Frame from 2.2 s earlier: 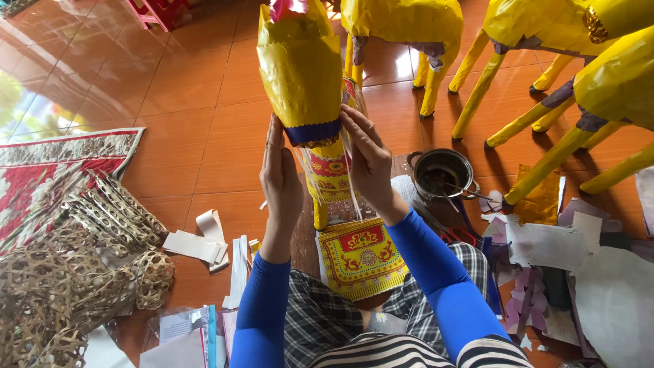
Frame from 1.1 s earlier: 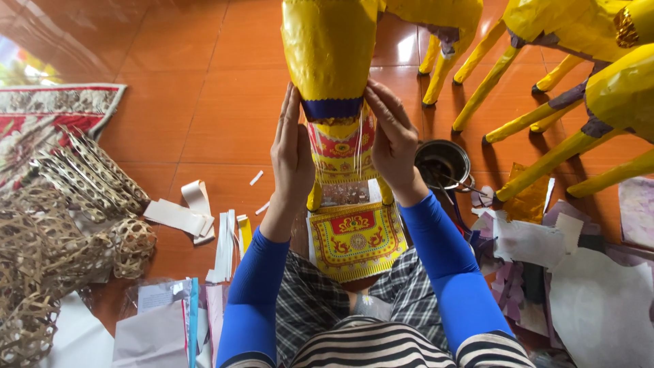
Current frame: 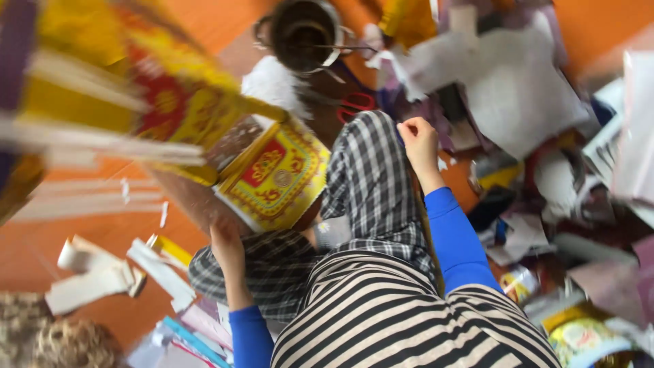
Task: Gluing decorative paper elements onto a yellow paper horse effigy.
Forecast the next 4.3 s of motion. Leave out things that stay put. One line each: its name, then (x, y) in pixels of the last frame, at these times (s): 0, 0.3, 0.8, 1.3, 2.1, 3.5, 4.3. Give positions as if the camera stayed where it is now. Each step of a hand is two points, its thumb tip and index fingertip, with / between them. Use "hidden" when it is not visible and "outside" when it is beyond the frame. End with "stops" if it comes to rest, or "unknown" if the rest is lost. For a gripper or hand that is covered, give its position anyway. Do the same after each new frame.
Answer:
white feather-edged paper cutout: hidden hidden hidden hidden (329, 179) (276, 192) (253, 206)
left hand: (230, 224)/(220, 215) (250, 223)/(243, 214) (254, 230)/(252, 226) (258, 237)/(258, 231) (297, 189)/(284, 169) (274, 204)/(268, 192) (254, 220)/(240, 212)
right hand: (400, 124)/(405, 125) (428, 136)/(432, 138) (380, 78)/(382, 79) (368, 70)/(364, 69) (323, 155)/(318, 152) (277, 194)/(275, 191) (257, 209)/(241, 192)

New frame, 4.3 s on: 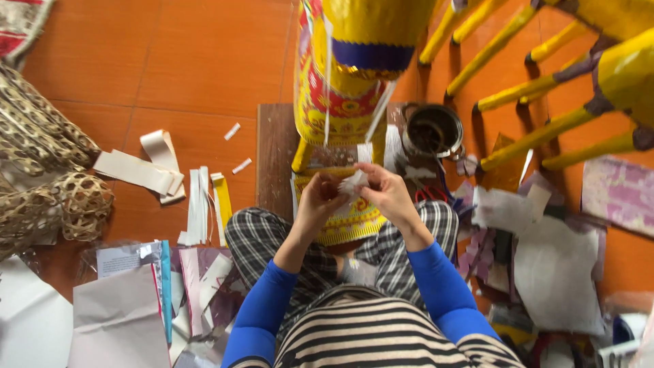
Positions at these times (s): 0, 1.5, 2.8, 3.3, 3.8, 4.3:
white feather-edged paper cutout: (354, 184) (371, 176) outside outside outside outside
left hand: (346, 196)/(339, 183) (363, 182)/(360, 163) (341, 53)/outside outside outside outside
right hand: (357, 188)/(353, 168) (427, 160)/(434, 155) outside outside outside outside

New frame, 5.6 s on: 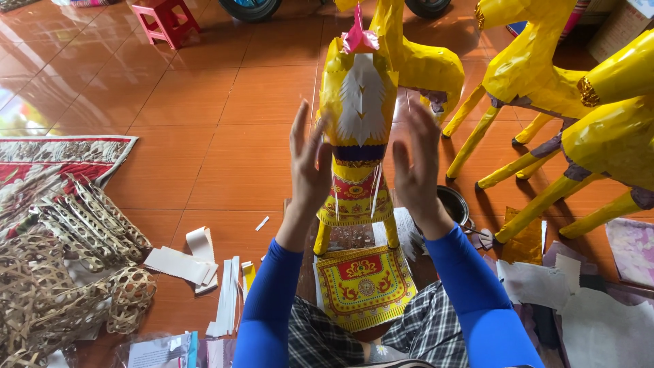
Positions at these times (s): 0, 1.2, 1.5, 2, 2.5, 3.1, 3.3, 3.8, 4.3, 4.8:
large white curved-edge paper sheet: (608, 329) (608, 329) (608, 329) (608, 329) (610, 308) (598, 300) (608, 295) stops
small round container with yellow paper: hidden (571, 364) (571, 364) (571, 364) (571, 364) (571, 364) (571, 364) (565, 336) (560, 342) (572, 355)
left hand: (329, 144)/(327, 115) (326, 273)/(327, 269) (397, 288)/(399, 290) (445, 337)/(462, 327) (443, 339)/(461, 330) (446, 342)/(464, 331) (446, 341)/(463, 330) (449, 339)/(466, 328) (448, 340)/(466, 328) (442, 293)/(441, 282)
right hand: (395, 143)/(405, 107) (473, 322)/(478, 335) (506, 347)/(510, 344) (511, 342)/(513, 339) (517, 317)/(524, 311) (562, 338)/(569, 339) (575, 333)/(593, 335) (539, 342)/(563, 340) (530, 365)/(530, 361) (450, 292)/(444, 291)

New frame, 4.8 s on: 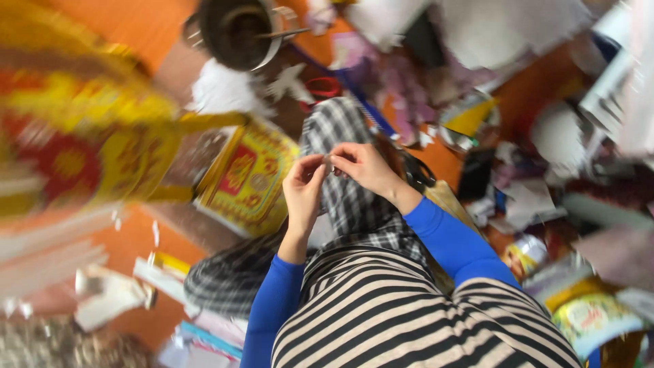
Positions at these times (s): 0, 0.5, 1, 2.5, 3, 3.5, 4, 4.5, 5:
small round container with yellow paper: (469, 120) (469, 120) (473, 129) (489, 139) stops
small round paper decoration: (329, 164) (314, 190) (344, 195) (279, 195) (278, 198) (241, 183) (214, 178) (219, 178) hidden
small round paper decoration: hidden hidden hidden (256, 58) (261, 75) (234, 113) (199, 185) (204, 184) hidden
left hand: (325, 167)/(320, 155) (308, 186)/(307, 182) (340, 190)/(340, 186) (273, 197)/(274, 192) (273, 199)/(273, 192) (235, 186)/(236, 177) (214, 189)/(214, 174) (216, 187)/(215, 175) (210, 193)/(211, 179)
right hand: (331, 161)/(328, 162) (320, 163)/(316, 162) (468, 137)/(471, 134) (256, 52)/(252, 49) (261, 69)/(256, 68) (242, 115)/(234, 112) (217, 193)/(195, 191) (213, 183)/(202, 183) (221, 194)/(199, 197)

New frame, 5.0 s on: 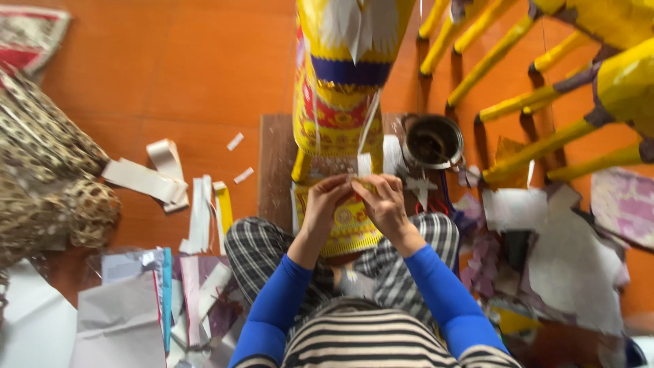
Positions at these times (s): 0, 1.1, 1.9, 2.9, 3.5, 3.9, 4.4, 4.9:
white feather-edged paper cutout: (360, 25) (360, 25) (360, 25) (360, 25) outside (399, 5) outside outside
left hand: (345, 184)/(350, 176) (297, 59)/(285, 30) (313, 71)/(295, 29) (306, 12)/(302, 11) (340, 23)/(333, 12) (353, 19)/outside (358, 28)/(348, 21) (357, 17)/(348, 17)
right hand: (363, 192)/(355, 181) (388, 58)/(391, 38) (392, 47)/(397, 30) outside outside outside outside outside

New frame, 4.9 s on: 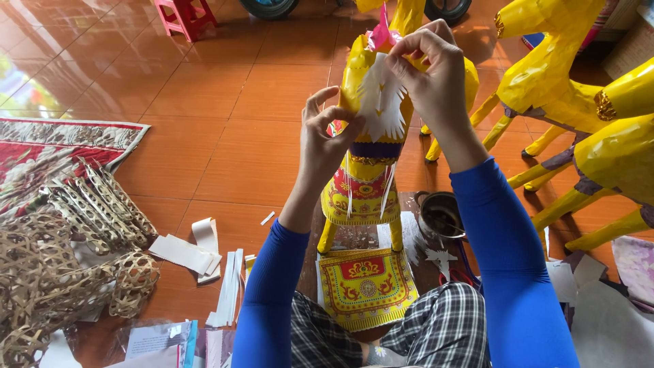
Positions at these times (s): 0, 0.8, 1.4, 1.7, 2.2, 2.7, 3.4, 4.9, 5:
left hand: (363, 122)/(357, 123) (364, 121)/(358, 124) (364, 124)/(358, 126) (363, 120)/(357, 124) (364, 126)/(354, 126) (346, 122)/(331, 119) (337, 146)/(352, 124) (374, 271)/(381, 260) (375, 275)/(381, 265)
right hand: (385, 55)/(396, 58) (382, 54)/(412, 37) (406, 104)/(420, 98) (398, 122)/(415, 118) (396, 122)/(413, 123) (397, 126)/(438, 79) (417, 140)/(400, 127) outside outside

